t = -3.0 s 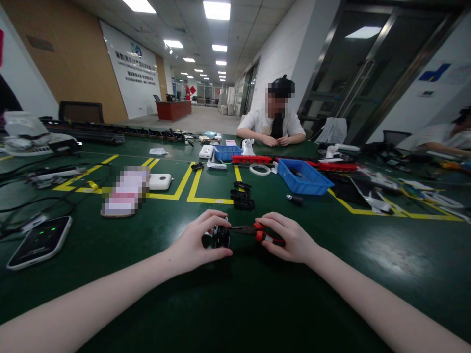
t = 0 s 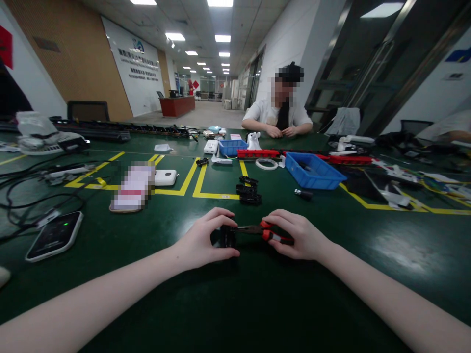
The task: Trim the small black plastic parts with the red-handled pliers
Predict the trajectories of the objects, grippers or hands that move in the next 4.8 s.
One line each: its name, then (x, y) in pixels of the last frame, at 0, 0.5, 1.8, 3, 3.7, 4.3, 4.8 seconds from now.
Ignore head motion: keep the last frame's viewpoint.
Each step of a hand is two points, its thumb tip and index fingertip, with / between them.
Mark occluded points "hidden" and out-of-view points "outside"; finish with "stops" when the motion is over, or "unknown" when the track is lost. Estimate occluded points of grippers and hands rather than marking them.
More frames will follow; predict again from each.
red-handled pliers: (265, 230) (263, 231) (269, 219) (267, 227) (266, 223) (267, 227) (265, 230)
small black plastic part: (227, 237) (226, 238) (235, 229) (239, 231) (233, 230) (234, 231) (229, 230)
left hand: (238, 253)/(240, 228) (238, 253)/(239, 231) (229, 234)/(239, 232) (224, 225)/(233, 232) (227, 233)/(234, 227) (226, 229)/(234, 229) (227, 236)/(239, 225)
right hand: (272, 239)/(262, 223) (270, 238)/(261, 220) (275, 229)/(269, 207) (270, 236)/(265, 218) (266, 232)/(264, 217) (264, 236)/(265, 221) (264, 240)/(262, 223)

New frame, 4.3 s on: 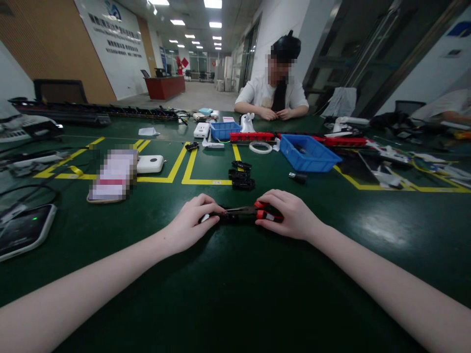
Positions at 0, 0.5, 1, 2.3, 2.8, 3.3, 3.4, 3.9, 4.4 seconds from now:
left hand: (216, 215)/(226, 215) (218, 222)/(230, 210) (219, 223)/(229, 219) (220, 221)/(232, 215) (221, 221)/(235, 215) (221, 225)/(235, 221) (221, 225)/(235, 220) (222, 225)/(237, 221) (221, 221)/(236, 218)
right hand: (257, 221)/(258, 205) (257, 225)/(255, 208) (256, 225)/(257, 209) (258, 222)/(257, 206) (259, 224)/(258, 206) (261, 228)/(262, 210) stops

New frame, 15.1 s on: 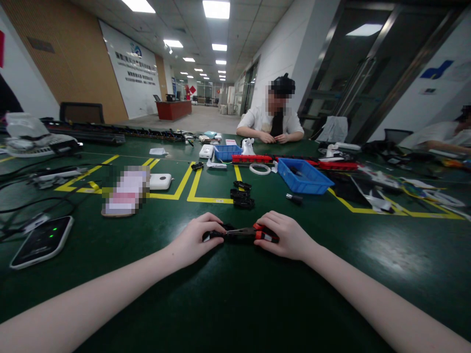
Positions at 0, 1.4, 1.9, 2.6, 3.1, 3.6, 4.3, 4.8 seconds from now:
left hand: (222, 238)/(227, 236) (222, 241)/(226, 237) (223, 242)/(227, 238) (224, 241)/(228, 237) (223, 241)/(228, 238) (223, 238)/(229, 235) (224, 242)/(232, 223) (225, 245)/(231, 224)

